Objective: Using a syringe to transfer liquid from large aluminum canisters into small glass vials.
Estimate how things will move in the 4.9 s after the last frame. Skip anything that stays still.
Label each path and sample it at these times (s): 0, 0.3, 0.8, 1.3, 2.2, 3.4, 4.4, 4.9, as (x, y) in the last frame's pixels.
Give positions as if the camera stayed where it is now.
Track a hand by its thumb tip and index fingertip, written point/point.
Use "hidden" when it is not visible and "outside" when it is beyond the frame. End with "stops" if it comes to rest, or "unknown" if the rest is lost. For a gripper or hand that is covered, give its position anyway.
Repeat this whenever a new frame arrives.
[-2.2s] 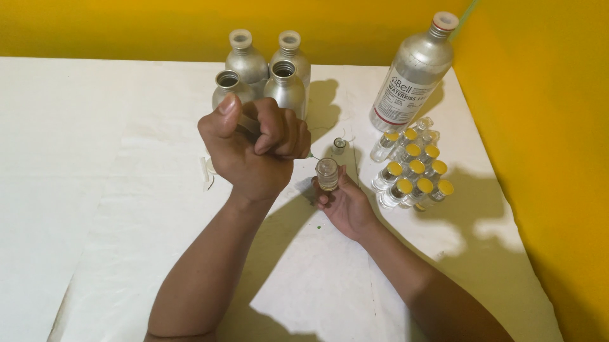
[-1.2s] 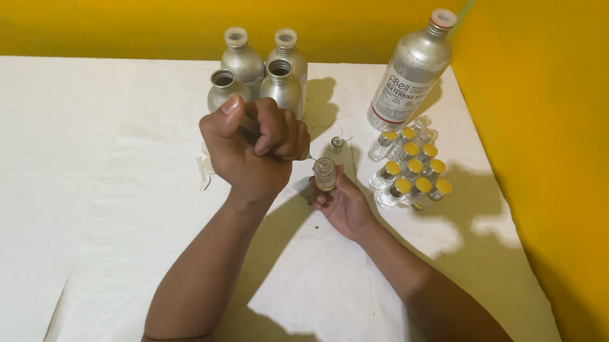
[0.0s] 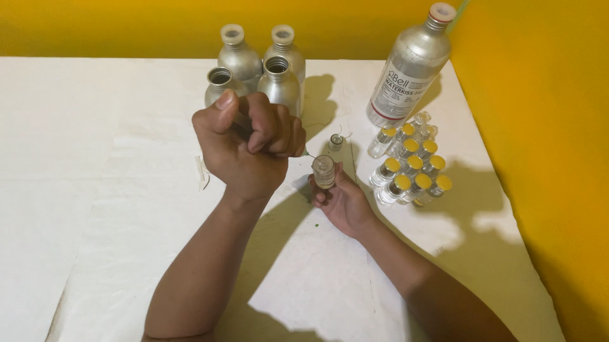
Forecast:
clear plastic syringe: (247, 124) (248, 123) (248, 124) (251, 124) (247, 125) (246, 124) (196, 3) outside
left hand: (222, 92)/(250, 147) (224, 92)/(251, 147) (227, 93)/(253, 147) (231, 93)/(256, 147) (232, 92)/(254, 144) (233, 93)/(253, 145) outside outside

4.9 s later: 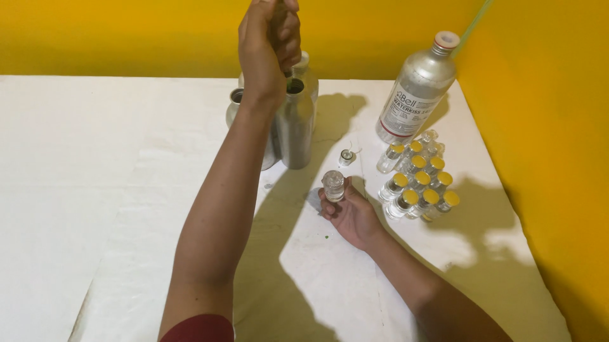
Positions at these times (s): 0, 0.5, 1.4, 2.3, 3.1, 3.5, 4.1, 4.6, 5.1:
clear plastic syringe: (280, 24) (288, 27) (291, 32) (290, 42) (277, 145) (291, 133) (294, 130) (296, 132) (289, 132)
left hand: (264, 2)/(290, 13) (272, 2)/(299, 13) (279, 3)/(287, 28) (270, 12)/(296, 29) (257, 128)/(278, 165) (272, 106)/(295, 152) (277, 104)/(299, 149) (281, 103)/(301, 148) (272, 101)/(294, 148)
right hand: (348, 182)/(330, 184) (347, 182)/(331, 183) (338, 191)/(330, 174) (335, 189)/(339, 168) stops

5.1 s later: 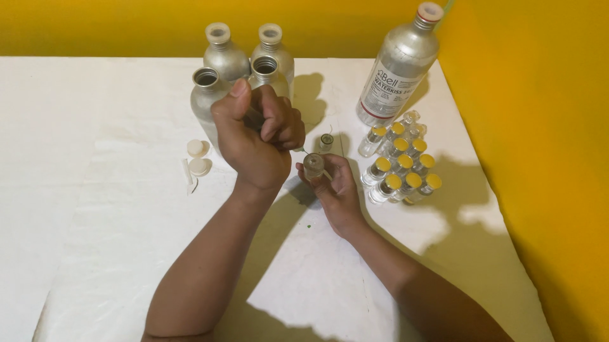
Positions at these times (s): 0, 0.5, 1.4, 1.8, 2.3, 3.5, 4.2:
clear plastic syringe: (257, 116) (258, 115) (262, 115) (262, 114) (262, 114) (263, 114) (289, 126)
left hand: (233, 79)/(264, 135) (239, 79)/(265, 133) (247, 79)/(268, 133) (249, 81)/(268, 133) (250, 81)/(267, 133) (251, 83)/(269, 131) (284, 93)/(294, 136)

